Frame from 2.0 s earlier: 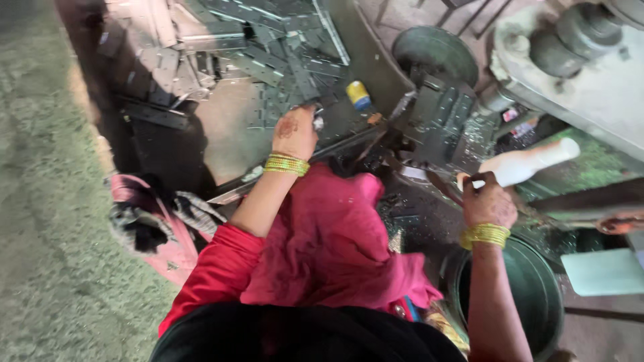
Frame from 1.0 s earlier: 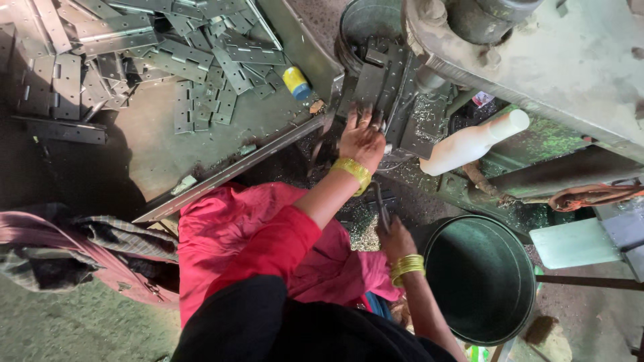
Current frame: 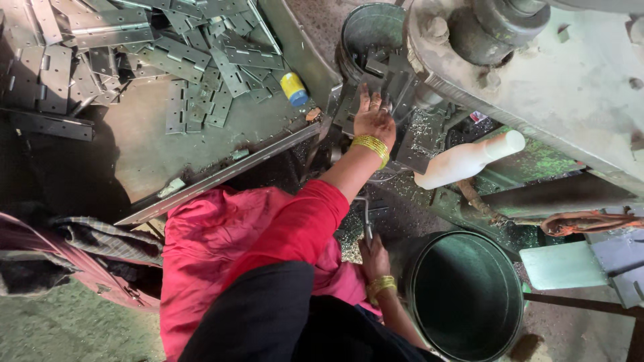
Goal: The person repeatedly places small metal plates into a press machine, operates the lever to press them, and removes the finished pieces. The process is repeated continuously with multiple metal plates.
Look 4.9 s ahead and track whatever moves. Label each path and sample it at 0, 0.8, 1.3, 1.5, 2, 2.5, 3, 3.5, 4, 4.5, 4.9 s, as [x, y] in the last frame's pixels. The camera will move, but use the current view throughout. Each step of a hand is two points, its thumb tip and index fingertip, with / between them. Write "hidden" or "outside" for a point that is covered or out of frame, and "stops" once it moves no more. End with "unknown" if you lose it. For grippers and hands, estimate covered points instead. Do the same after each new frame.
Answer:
bent metal press lever: [366, 223] [396, 224] [383, 215] [375, 221] [370, 222] [378, 218] [374, 223] [395, 216] stops
steel hinge plate: [392, 93] [408, 133] [383, 132] [387, 127] [383, 128] [388, 114] [391, 96] [404, 98] stops
steel hinge plate: [255, 57] [255, 57] [255, 57] [255, 57] [255, 57] [255, 57] [255, 57] [255, 57] [262, 86] [241, 92] [353, 98]
left hand: [388, 116]/[387, 97] [427, 136]/[432, 124] [379, 152]/[380, 141] [378, 148]/[377, 143] [376, 151]/[380, 131] [381, 141]/[381, 124] [385, 127]/[384, 114] [281, 127]/[282, 111] [251, 87]/[255, 77] [227, 95]/[225, 87] [345, 79]/[339, 67]
right hand: [368, 235]/[376, 235] [403, 206]/[416, 199] [378, 225]/[393, 211] [367, 230]/[378, 234] [366, 232]/[379, 238] [367, 236]/[377, 240] [368, 235]/[377, 238] [411, 235]/[419, 217] [428, 199]/[435, 194] stops

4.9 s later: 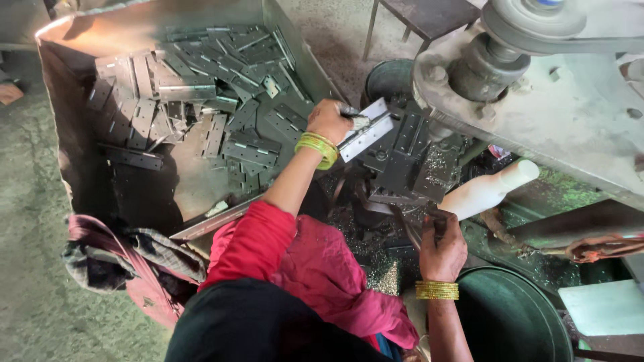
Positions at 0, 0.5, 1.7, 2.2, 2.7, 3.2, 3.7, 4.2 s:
bent metal press lever: [408, 229] [408, 229] [392, 247] [397, 245] [392, 241] [399, 238] [406, 236] [393, 245]
steel hinge plate: [364, 130] [385, 166] [401, 156] [406, 148] [404, 131] [393, 172] [403, 162] [403, 154]
left hand: [360, 117]/[355, 108] [375, 165]/[369, 146] [389, 184]/[391, 178] [392, 178]/[395, 168] [396, 159]/[397, 145] [378, 194]/[383, 179] [422, 171]/[417, 166] [397, 179]/[395, 177]
right hand: [428, 216]/[435, 211] [423, 216]/[431, 212] [387, 261]/[396, 268] [387, 263]/[396, 271] [385, 258]/[394, 264] [418, 234]/[422, 220] [397, 247]/[424, 233] [386, 259]/[395, 259]

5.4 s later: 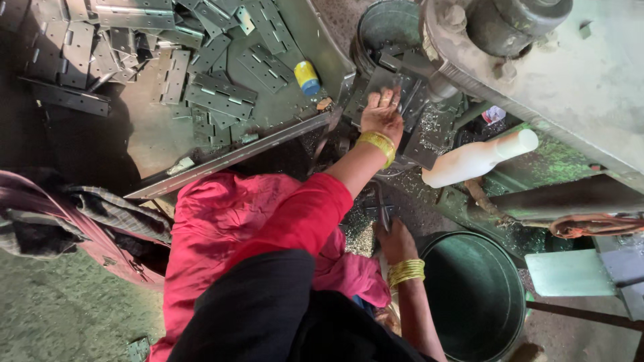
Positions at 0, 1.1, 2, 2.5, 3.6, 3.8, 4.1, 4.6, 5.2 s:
bent metal press lever: [382, 208] [380, 203] [380, 203] [392, 208] [372, 218] [380, 210] [381, 211] [370, 218] [394, 206]
steel hinge plate: [402, 98] [407, 83] [407, 83] [407, 83] [407, 83] [407, 83] hidden hidden hidden
steel hinge plate: [221, 97] [189, 115] [366, 143] [400, 124] [389, 126] [396, 115] [400, 105] [403, 89] [400, 158]
left hand: [385, 117]/[392, 92] [212, 107]/[216, 86] [356, 136]/[359, 115] [389, 150]/[394, 138] [378, 146]/[380, 137] [382, 136]/[383, 129] [381, 130]/[378, 122] [395, 108]/[395, 93] [378, 165]/[391, 156]
right hand: [371, 227]/[383, 231] [403, 204]/[417, 195] [404, 186]/[419, 182] [388, 219]/[403, 211] [368, 227]/[378, 237] [368, 230]/[379, 235] [367, 230]/[377, 235] [369, 229]/[378, 235] [397, 206]/[412, 199]

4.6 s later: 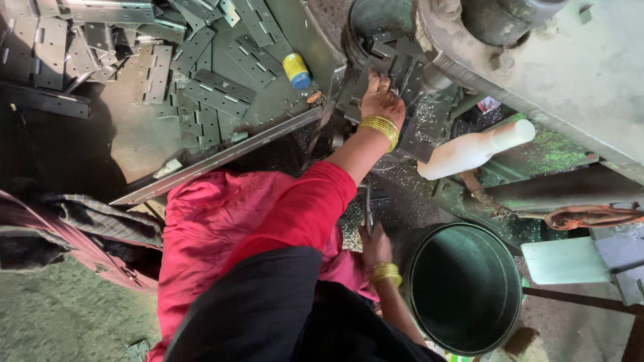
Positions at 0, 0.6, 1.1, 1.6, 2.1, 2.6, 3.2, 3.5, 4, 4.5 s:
bent metal press lever: [368, 211] [393, 201] [389, 198] [371, 208] [379, 212] [385, 205] [378, 216] [380, 205] [386, 202] [386, 202]
steel hinge plate: [402, 78] [397, 150] [393, 122] [394, 113] [396, 108] [404, 84] [412, 79] [408, 85] stops
steel hinge plate: [219, 94] [219, 94] [219, 94] [219, 94] [219, 94] [219, 94] [219, 94] [219, 94] [240, 93] [375, 124]
left hand: [394, 98]/[394, 82] [377, 159]/[389, 149] [381, 144]/[380, 134] [383, 140]/[384, 133] [385, 134]/[386, 120] [394, 104]/[390, 79] [404, 96]/[400, 76] [357, 115]/[368, 96] [238, 91]/[238, 88] [366, 116]/[373, 100]
right hand: [367, 223]/[376, 228] [396, 201]/[411, 193] [381, 204]/[399, 194] [369, 223]/[379, 226] [368, 223]/[377, 228] [375, 223]/[385, 229] [375, 220]/[385, 223] [381, 223]/[390, 219] [416, 190]/[426, 188] [413, 196]/[429, 187]

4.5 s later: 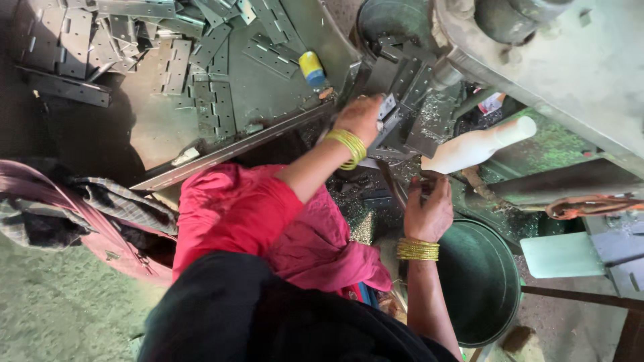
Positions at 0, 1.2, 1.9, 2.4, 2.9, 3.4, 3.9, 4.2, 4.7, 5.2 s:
bent metal press lever: [392, 185] [382, 201] [380, 205] [398, 197] [397, 192] [377, 203] [384, 199] [381, 206] [374, 203] [386, 191]
steel hinge plate: [383, 114] [401, 99] [419, 77] [401, 141] [397, 128] [398, 110] [406, 95] [414, 93] [401, 78] [398, 84]
steel hinge plate: [214, 110] [214, 110] [214, 110] [214, 110] [214, 110] [214, 110] [214, 110] [214, 110] [214, 110] [201, 99]
left hand: [371, 110]/[377, 96] [389, 125]/[386, 116] [398, 98]/[403, 81] [387, 148]/[395, 140] [390, 148]/[387, 129] [390, 133]/[390, 125] [393, 130]/[397, 114] [397, 116]/[397, 103] [383, 105]/[387, 91] [217, 115]/[200, 107]
right hand: [414, 184]/[429, 175] [372, 217]/[380, 223] [367, 216]/[377, 221] [415, 182]/[430, 175] [387, 197]/[407, 184] [373, 214]/[382, 221] [378, 216]/[383, 225] [374, 216]/[383, 224] [366, 218]/[376, 222] [412, 177]/[421, 176]

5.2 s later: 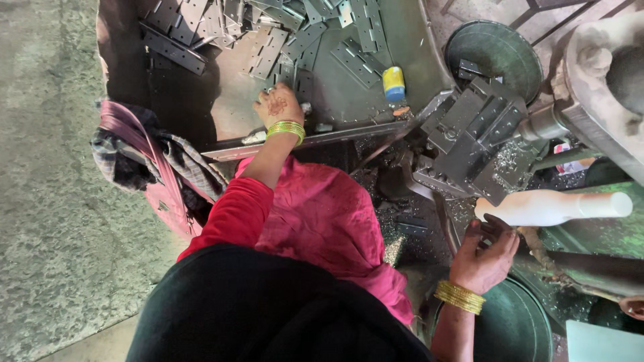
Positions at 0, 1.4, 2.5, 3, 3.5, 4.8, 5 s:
bent metal press lever: [447, 225] [422, 231] [440, 226] [458, 245] [446, 230] [423, 233] [419, 232]
steel hinge plate: [292, 85] [483, 136] [500, 118] [501, 155] [475, 151] [500, 129] [495, 124]
left hand: [297, 103]/[285, 91] [473, 156]/[466, 153] [478, 149]/[487, 127] [532, 172]/[537, 163] [462, 174]/[461, 166] [473, 158]/[470, 149] [471, 157]/[470, 147]
right hand: [481, 220]/[492, 222] [416, 239]/[420, 249] [439, 238]/[456, 233] [480, 230]/[502, 227] [434, 238]/[456, 225] [404, 243]/[410, 248] [413, 242]/[420, 250]

